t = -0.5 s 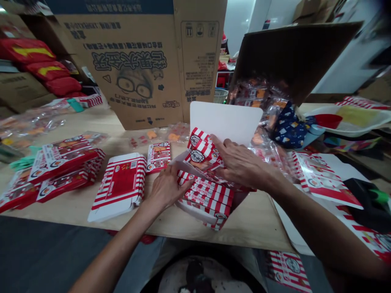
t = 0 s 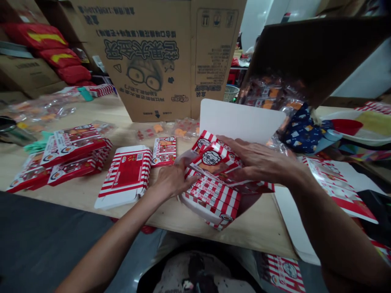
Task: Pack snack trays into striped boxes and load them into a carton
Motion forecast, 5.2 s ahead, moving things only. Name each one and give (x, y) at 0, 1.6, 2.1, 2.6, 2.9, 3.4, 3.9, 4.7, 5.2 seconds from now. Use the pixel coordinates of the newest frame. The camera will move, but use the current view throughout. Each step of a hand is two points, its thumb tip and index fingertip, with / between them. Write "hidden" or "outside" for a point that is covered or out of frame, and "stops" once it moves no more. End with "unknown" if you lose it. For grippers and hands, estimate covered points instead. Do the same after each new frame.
red striped snack box: (217, 161) (216, 167) (220, 166) (224, 166) (224, 166) hidden hidden hidden hidden
red striped snack box: (73, 143) (73, 143) (67, 142) (129, 124) (224, 96) (230, 137) (230, 151) (216, 164) (219, 165)
red striped snack box: hidden hidden hidden hidden (69, 145) (69, 145) (69, 145) (69, 145) (58, 146)
left hand: (200, 176)/(187, 165) (165, 189)/(169, 172) (73, 135)/(43, 144) unknown
right hand: (229, 172)/(218, 139) (219, 174)/(206, 168) unknown

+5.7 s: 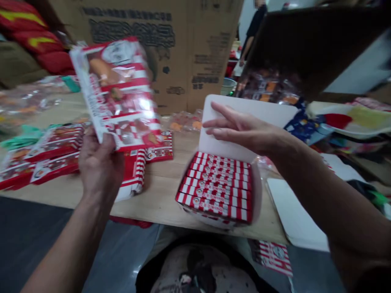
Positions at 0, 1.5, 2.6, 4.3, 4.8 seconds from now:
striped display carton with lid: (217, 189) (217, 189) (219, 187) (227, 194) (231, 201)
red striped snack box: (117, 96) hidden hidden hidden (244, 164)
left hand: (119, 131)/(115, 118) (243, 162)/(238, 159) (203, 161)/(201, 165) (201, 163)/(206, 161) (206, 171)/(210, 173)

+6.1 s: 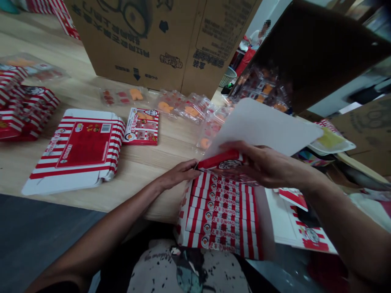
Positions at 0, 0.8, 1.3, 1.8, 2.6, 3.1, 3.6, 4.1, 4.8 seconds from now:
striped display carton with lid: (221, 212) (227, 206) (222, 209) (225, 214) (242, 199) (217, 201) (214, 200) (216, 202) (226, 199)
red striped snack box: (231, 165) (244, 160) (253, 157) (230, 165) (251, 152) (237, 159) (268, 159) (236, 159) (230, 160)
left hand: (202, 174)/(209, 167) (210, 176)/(204, 176) (233, 196)/(220, 173) (223, 197)/(221, 184) (256, 160)/(249, 142) (244, 161)/(276, 155) (258, 159)/(300, 149) (246, 166)/(271, 167) (198, 164)/(218, 158)

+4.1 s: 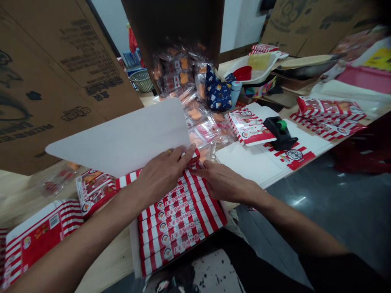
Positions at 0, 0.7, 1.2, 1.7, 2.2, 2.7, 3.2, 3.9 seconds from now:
striped display carton with lid: (178, 213) (178, 207) (181, 209) (175, 207) (166, 193) (168, 189) (164, 191) (164, 195)
red striped snack box: (158, 171) (159, 172) (166, 170) (167, 165) (153, 156) (154, 157) (151, 161) (150, 165)
left hand: (175, 165)/(195, 149) (131, 202)/(149, 179) (151, 180)/(152, 173) (154, 182)/(155, 169) (141, 169)/(146, 161) (140, 181)/(152, 166) (161, 153)/(166, 149) (171, 154)/(174, 151)
right hand: (210, 182)/(195, 177) (190, 170)/(171, 167) (194, 184)/(187, 190) (196, 177)/(188, 181) (182, 164)/(174, 164) (180, 155)/(170, 154) (183, 171)/(174, 165) (184, 174)/(177, 168)

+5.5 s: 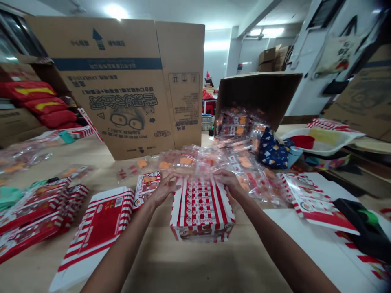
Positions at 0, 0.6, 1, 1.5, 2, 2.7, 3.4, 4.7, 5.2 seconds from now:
right hand: (219, 181)/(212, 175) (229, 228)/(221, 205) (234, 235)/(221, 209) (235, 229)/(216, 207) (233, 222)/(219, 214) (236, 224)/(227, 221) (230, 236)/(220, 220) (387, 224)/(388, 228) outside/(390, 220)

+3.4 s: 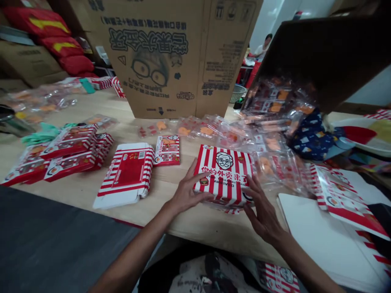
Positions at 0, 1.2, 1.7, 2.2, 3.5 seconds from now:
striped display carton with lid: (224, 177) hidden hidden (239, 170) (231, 167)
right hand: (248, 205)/(243, 190) outside outside outside (233, 191)/(245, 175)

